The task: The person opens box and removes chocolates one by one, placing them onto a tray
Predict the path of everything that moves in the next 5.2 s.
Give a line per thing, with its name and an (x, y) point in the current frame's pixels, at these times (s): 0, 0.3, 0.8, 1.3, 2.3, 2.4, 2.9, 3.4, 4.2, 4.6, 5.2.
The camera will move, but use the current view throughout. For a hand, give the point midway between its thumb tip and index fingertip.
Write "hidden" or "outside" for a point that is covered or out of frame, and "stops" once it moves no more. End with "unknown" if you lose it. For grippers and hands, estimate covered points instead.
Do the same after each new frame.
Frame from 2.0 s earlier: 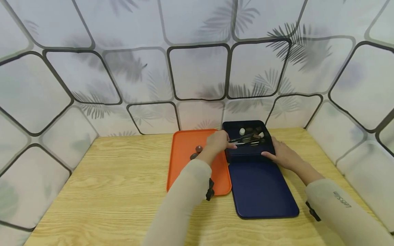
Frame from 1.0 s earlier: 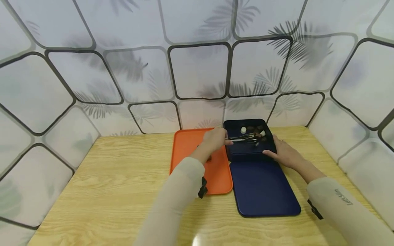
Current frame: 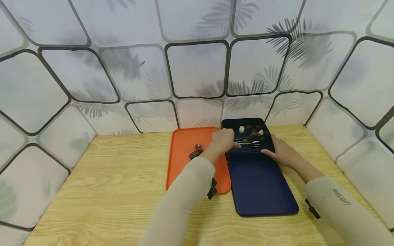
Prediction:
metal tongs: (246, 141) (246, 141) (245, 138) (240, 137) (228, 138) (227, 138) (212, 142) (199, 150) (191, 169) (192, 175) (196, 145)
oval white chocolate: (257, 143) (256, 142) (257, 137) (253, 135) (244, 136) (242, 136) (227, 139) (214, 146) (204, 165) stops
left hand: (236, 146) (235, 147) (234, 145) (229, 143) (214, 146) (212, 147) (198, 151) (185, 159) (175, 177) (177, 180) (182, 156)

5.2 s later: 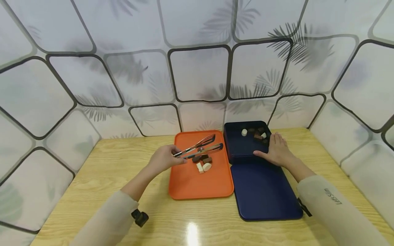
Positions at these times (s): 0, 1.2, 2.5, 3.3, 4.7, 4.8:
metal tongs: (198, 148) (237, 133) (249, 142) stops
left hand: (185, 159) (224, 140) (242, 147) (235, 146) stops

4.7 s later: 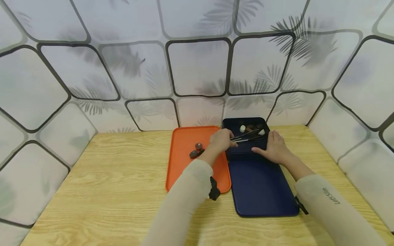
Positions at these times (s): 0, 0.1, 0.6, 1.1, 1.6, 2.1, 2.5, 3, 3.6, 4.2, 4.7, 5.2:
metal tongs: (246, 137) (247, 137) (246, 136) (242, 133) (236, 134) (228, 129) (212, 135) (184, 143) (172, 153) (181, 148) (192, 141) (205, 135)
round dark chocolate: hidden hidden hidden (256, 129) (251, 127) (243, 122) (228, 127) (200, 134) (188, 147) (188, 152) stops
left hand: (236, 142) (236, 143) (235, 142) (231, 141) (224, 142) (215, 139) (199, 145) (174, 152) (163, 160) (169, 157) (178, 151) (191, 146)

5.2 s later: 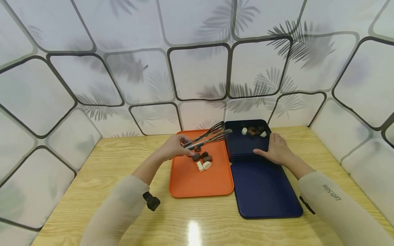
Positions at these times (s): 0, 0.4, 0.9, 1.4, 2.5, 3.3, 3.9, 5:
metal tongs: (206, 137) (218, 135) (226, 132) (237, 129) (243, 133) (248, 137) (247, 135) (228, 144)
rectangular brown chocolate: (251, 133) (251, 133) (251, 133) (251, 133) hidden (255, 134) (257, 133) (244, 140)
left hand: (193, 149) (204, 145) (214, 139) (226, 135) (236, 139) (237, 143) (235, 142) (214, 154)

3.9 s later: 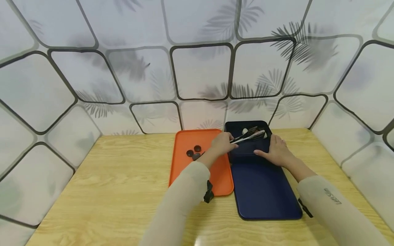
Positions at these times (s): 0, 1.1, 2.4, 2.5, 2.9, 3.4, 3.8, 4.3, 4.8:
metal tongs: (247, 136) (229, 145) (183, 176) (178, 176) (172, 173) (174, 167) (176, 164) (186, 156) (199, 145)
rectangular brown chocolate: (258, 134) (245, 141) (202, 168) (197, 168) stops
left hand: (236, 143) (215, 155) (170, 186) (166, 186) (161, 182) (162, 179) (165, 175) (176, 166) (188, 156)

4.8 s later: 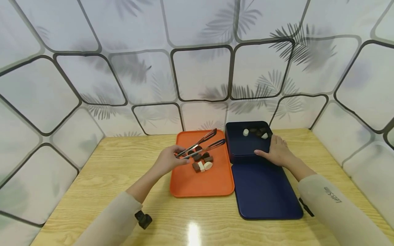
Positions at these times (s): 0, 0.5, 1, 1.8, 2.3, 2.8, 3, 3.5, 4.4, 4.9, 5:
metal tongs: (200, 146) (214, 138) (228, 135) (238, 133) stops
round white chocolate: (246, 133) (246, 133) (246, 133) (246, 133) (246, 133) (248, 132) (249, 133) (249, 134) (250, 134) (253, 138) (253, 138)
left hand: (189, 156) (203, 147) (218, 146) (231, 139) (231, 139) (233, 140) (232, 140) (232, 140) (233, 142) (229, 142) (228, 143)

